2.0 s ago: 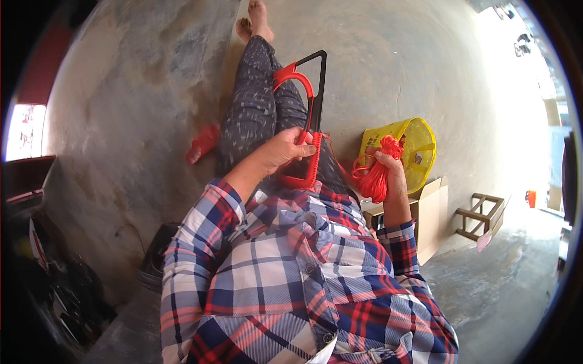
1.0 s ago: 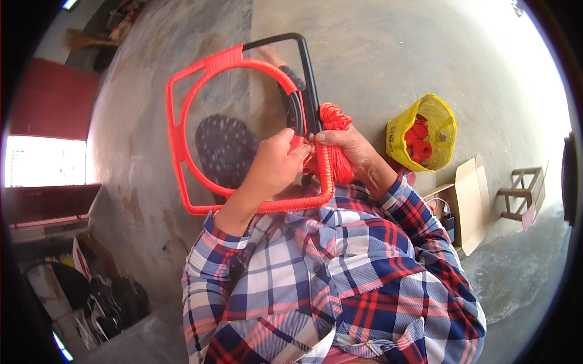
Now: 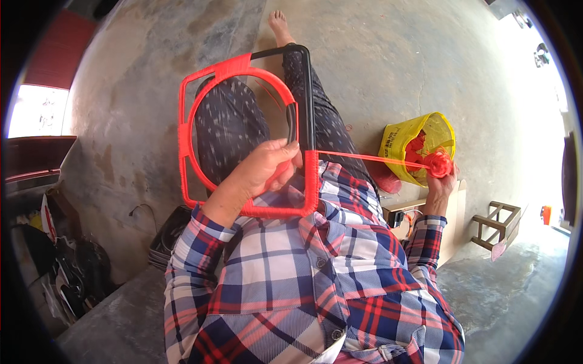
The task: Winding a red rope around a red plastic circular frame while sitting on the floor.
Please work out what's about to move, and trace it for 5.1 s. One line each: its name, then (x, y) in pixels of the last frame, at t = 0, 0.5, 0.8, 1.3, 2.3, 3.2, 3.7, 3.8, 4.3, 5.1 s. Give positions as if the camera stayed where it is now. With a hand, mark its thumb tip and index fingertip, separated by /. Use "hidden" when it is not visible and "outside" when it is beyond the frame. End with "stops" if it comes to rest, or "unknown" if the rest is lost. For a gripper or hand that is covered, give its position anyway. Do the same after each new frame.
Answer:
bundle of red rope: (438, 164) (382, 119) (286, 141) (293, 157) (428, 110) (422, 149) (412, 160) (366, 196) (325, 185) (382, 132)
left hand: (296, 141)/(296, 162) (272, 122)/(287, 140) (269, 130)/(291, 118) (284, 165)/(294, 131) (278, 151)/(286, 133) (301, 148)/(302, 157) (283, 145)/(287, 141) (280, 163)/(285, 143) (295, 190)/(293, 175) (292, 163)/(289, 156)
right hand: (453, 160)/(447, 152) (388, 124)/(396, 101) (315, 167)/(303, 152) (322, 182)/(309, 168) (457, 127)/(447, 106) (424, 132)/(413, 130) (413, 156)/(398, 139) (362, 203)/(350, 183) (329, 153)/(317, 130) (294, 180)/(297, 163)

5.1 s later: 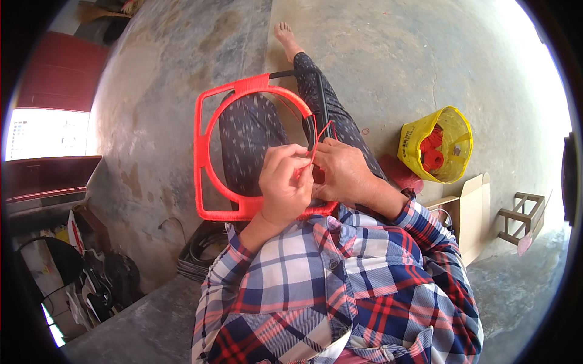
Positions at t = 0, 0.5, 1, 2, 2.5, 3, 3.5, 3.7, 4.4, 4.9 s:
bundle of red rope: (391, 130) (417, 99) (405, 154) (410, 157) (300, 144) (305, 119) (338, 137) (357, 125) (356, 157) (362, 151)
left hand: (308, 165)/(305, 159) (291, 161)/(294, 154) (316, 162)/(311, 145) (307, 146)/(315, 158) (287, 149)/(292, 127) (305, 152)/(308, 139) (306, 145)/(306, 146) (302, 146)/(301, 150) (304, 156)/(304, 149) (302, 157)/(300, 151)
right hand: (313, 182)/(315, 166) (449, 95)/(441, 83) (405, 143)/(394, 131) (412, 140)/(406, 131) (311, 143)/(296, 119) (323, 162)/(328, 140) (337, 141)/(333, 132) (391, 116)/(381, 108) (339, 154)/(342, 142) (346, 143)/(349, 135)

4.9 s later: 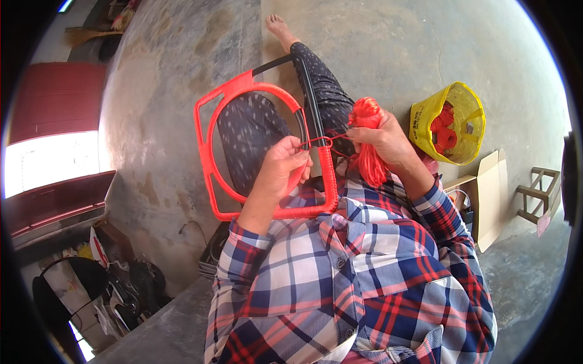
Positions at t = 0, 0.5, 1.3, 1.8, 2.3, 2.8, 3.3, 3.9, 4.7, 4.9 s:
square frame with inner ring, wrapped in red cord: (261, 143) (260, 146) (263, 148) (258, 148) (243, 151) (256, 150) (263, 146) (262, 146) (265, 151) (261, 147)
bundle of red rope: (367, 141) (457, 125) (358, 174) (296, 141) (312, 129) (404, 122) (384, 144) (380, 159) (382, 174) (410, 157)
left hand: (306, 153)/(303, 146) (294, 144)/(301, 143) (293, 137)/(318, 140) (294, 149)/(288, 143) (302, 165)/(284, 135) (294, 146)/(299, 131) (311, 147)/(319, 132) (304, 146)/(304, 148) (313, 153)/(315, 154) (306, 147)/(308, 148)
right hand: (349, 134)/(351, 125) (457, 102)/(455, 102) (333, 165)/(329, 131) (337, 148)/(327, 122) (328, 122)/(323, 96) (419, 102)/(403, 99) (371, 134)/(358, 112) (397, 125)/(383, 129) (380, 161)/(376, 161) (420, 131)/(405, 129)

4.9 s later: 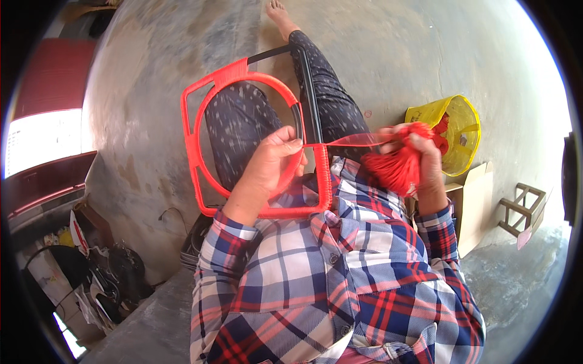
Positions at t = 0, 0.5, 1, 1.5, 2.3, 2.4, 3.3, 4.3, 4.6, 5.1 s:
bundle of red rope: (402, 160) (435, 127) (304, 109) (318, 123) (349, 152) (357, 145) (376, 170) (276, 118) (336, 100) (446, 124)
left hand: (299, 139)/(301, 141) (295, 136)/(306, 138) (282, 145)/(282, 122) (297, 144)/(306, 133) (303, 145)/(302, 138) (302, 145)/(300, 138) (279, 118)/(300, 124) (281, 135)/(266, 124) (280, 141)/(276, 125) (288, 132)/(297, 115)
right hand: (414, 135)/(400, 132) (445, 107)/(445, 100) (319, 114)/(327, 85) (342, 132)/(340, 115) (335, 150)/(337, 136) (345, 140)/(348, 129) (384, 175)/(368, 154) (309, 138)/(302, 95) (346, 103)/(340, 79) (450, 108)/(441, 101)

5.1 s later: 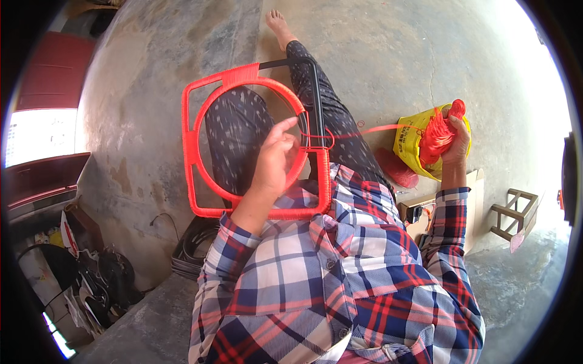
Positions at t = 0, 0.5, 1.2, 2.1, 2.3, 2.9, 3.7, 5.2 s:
bundle of red rope: (441, 134) (364, 154) (372, 161) (337, 158) (337, 160) (338, 165) (337, 166) (412, 167)
left hand: (289, 141)/(297, 124) (293, 146)/(302, 138) (296, 147)/(296, 144) (297, 154)/(308, 148) (298, 158)/(310, 153) (297, 165)/(311, 159) (297, 163)/(309, 157) (298, 144)/(310, 138)
right hand: (446, 118)/(437, 111) (355, 152)/(351, 145) (376, 149)/(371, 146) (322, 150)/(319, 145) (322, 154)/(320, 148) (322, 157)/(320, 155) (323, 166)/(320, 159) (424, 152)/(411, 137)

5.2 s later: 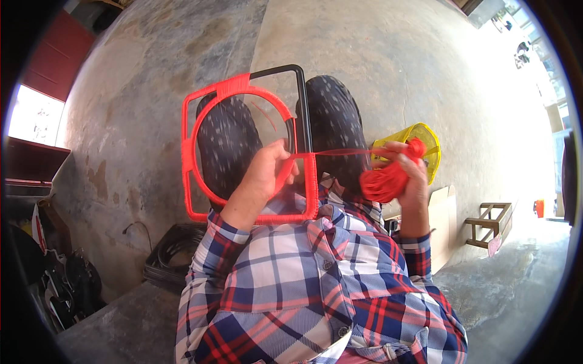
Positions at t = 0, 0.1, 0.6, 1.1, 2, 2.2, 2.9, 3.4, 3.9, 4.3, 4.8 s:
square frame with inner ring, wrapped in red cord: (248, 147) (245, 149) (238, 153) (238, 155) (241, 154) (235, 157) (235, 154) (226, 164) (230, 152) (234, 158) (229, 161)
bundle of red rope: (393, 173) (420, 174) (390, 132) (301, 141) (254, 137) (247, 140) (249, 141) (254, 149) (247, 133) (257, 131) (432, 164)
red plastic slipper: (377, 183) (377, 183) (377, 183) (374, 187) (370, 191) (363, 189) (341, 141) (362, 143) (358, 132) stops
left hand: (285, 151)/(295, 147) (282, 154)/(294, 148) (274, 147)/(286, 145) (268, 154)/(270, 135) (254, 154)/(260, 137) (255, 155)/(261, 137) (247, 157)/(253, 144) (257, 165)/(260, 155) (255, 144)/(258, 137) (271, 146)/(283, 140) (270, 155)/(281, 151)
right hand: (403, 158)/(391, 146) (431, 157)/(421, 151) (393, 119)/(393, 112) (335, 127)/(338, 111) (361, 191)/(364, 189) (360, 200)/(364, 200) (349, 148)/(350, 152) (358, 152)/(362, 148) (314, 133)/(309, 129) (301, 155)/(303, 137) (456, 146)/(435, 130)

